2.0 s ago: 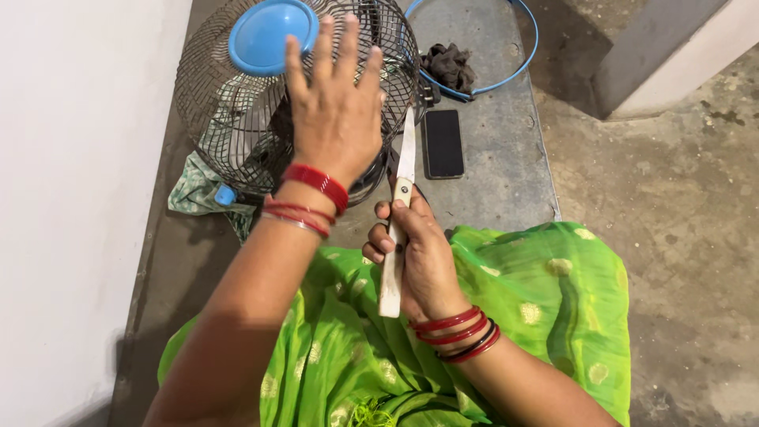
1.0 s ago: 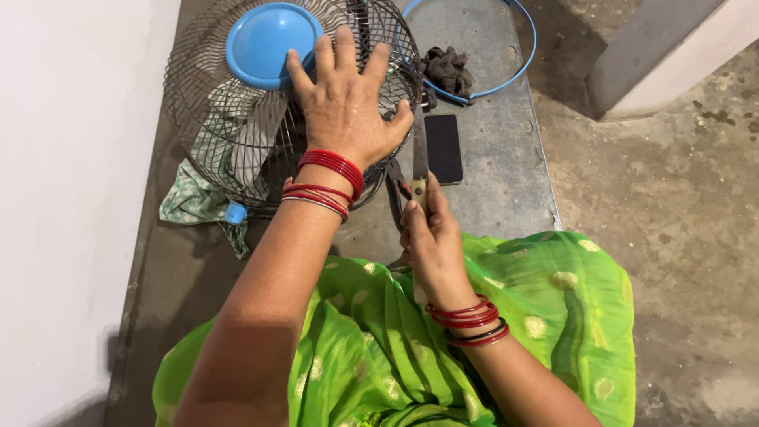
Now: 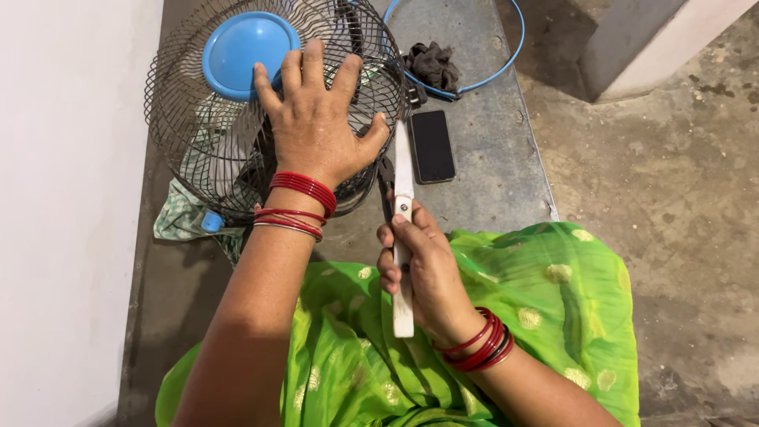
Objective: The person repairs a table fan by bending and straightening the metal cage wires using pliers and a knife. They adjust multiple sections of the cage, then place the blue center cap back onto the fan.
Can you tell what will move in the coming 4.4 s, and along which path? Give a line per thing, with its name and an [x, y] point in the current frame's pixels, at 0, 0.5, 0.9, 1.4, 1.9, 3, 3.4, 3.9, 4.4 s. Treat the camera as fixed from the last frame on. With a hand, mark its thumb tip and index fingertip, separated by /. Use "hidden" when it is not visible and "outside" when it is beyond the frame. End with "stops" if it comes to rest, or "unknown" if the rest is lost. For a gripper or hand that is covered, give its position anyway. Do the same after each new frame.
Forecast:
knife with cream handle: [403, 223] [414, 218] [416, 207] [409, 228] [412, 221] [409, 210] [412, 209] [413, 206] [416, 204]
left hand: [378, 118]/[351, 60] [382, 115]/[385, 60] [385, 132]/[395, 123] [383, 124]/[390, 119] [385, 131]/[388, 120] [383, 119]/[387, 108] [374, 108]/[374, 65] [377, 111]/[376, 62] [377, 113]/[375, 68]
right hand: [401, 219]/[391, 202] [410, 217]/[403, 197] [413, 206]/[406, 183] [408, 228]/[393, 204] [412, 212]/[394, 194] [400, 205]/[394, 182] [403, 201]/[399, 177] [407, 206]/[422, 175] [409, 200]/[404, 186]

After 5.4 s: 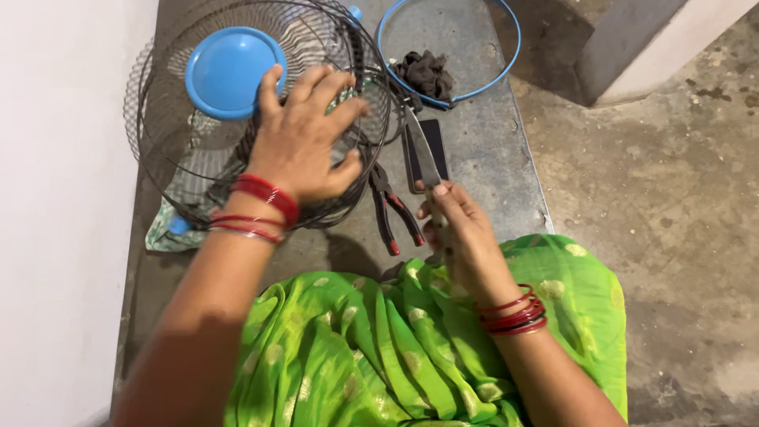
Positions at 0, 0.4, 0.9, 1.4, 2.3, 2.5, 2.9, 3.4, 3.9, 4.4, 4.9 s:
table fan with black wire cage and blue cap: [259, 113] [247, 116] [245, 131] [245, 134] [243, 136] [241, 136] [246, 137] [244, 133] [247, 127] [247, 125] [254, 138]
knife with cream handle: [436, 202] [427, 214] [437, 199] [426, 186] [415, 145] [411, 141] [413, 166] [409, 187] [421, 187] [385, 250] [416, 145]
left hand: [354, 155]/[359, 111] [341, 196]/[331, 142] [334, 217]/[328, 152] [319, 223]/[317, 161] [323, 221]/[318, 158] [324, 221]/[319, 158] [325, 223]/[322, 159] [321, 225]/[318, 163] [317, 224]/[318, 161] [314, 212]/[314, 153] [392, 196]/[390, 146]
right hand: [439, 190]/[419, 189] [410, 220]/[411, 196] [408, 204]/[423, 201] [395, 195]/[419, 185] [385, 177]/[422, 154] [384, 175]/[415, 150] [385, 186]/[414, 173] [377, 189]/[416, 209] [391, 199]/[415, 197] [374, 266]/[386, 254] [417, 140]/[404, 133]

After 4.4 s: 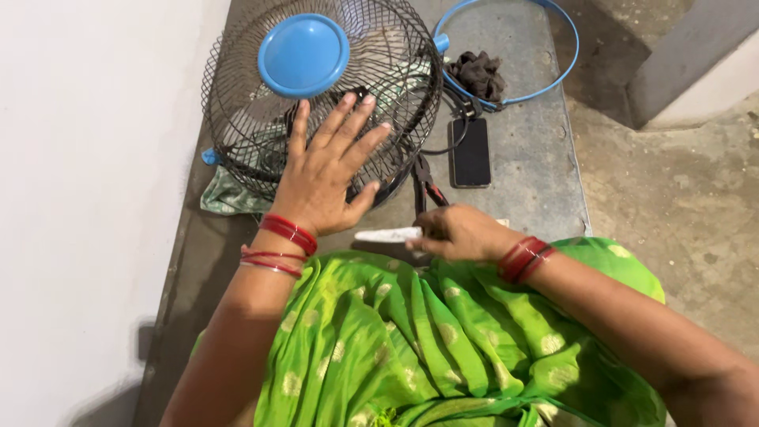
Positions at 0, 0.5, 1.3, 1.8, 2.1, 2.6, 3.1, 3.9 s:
knife with cream handle: [433, 231] [485, 130] [515, 182] [514, 179] [519, 165] stops
pliers with black and red handles: [428, 190] [428, 190] [428, 190] [428, 190] [428, 190] [435, 205] [431, 203] [429, 216]
left hand: [374, 185]/[386, 128] [451, 179]/[458, 129] [513, 198]/[511, 167] [507, 201]/[506, 171] [501, 189]/[500, 161] [428, 215]/[422, 186] [424, 222]/[424, 195] [438, 213]/[425, 198]
right hand: [417, 247]/[427, 239] [479, 129]/[465, 122] [511, 160]/[518, 156] [514, 159]/[515, 160] [508, 156]/[515, 154] [437, 200]/[439, 192] [428, 221]/[439, 194] [429, 212]/[431, 213]

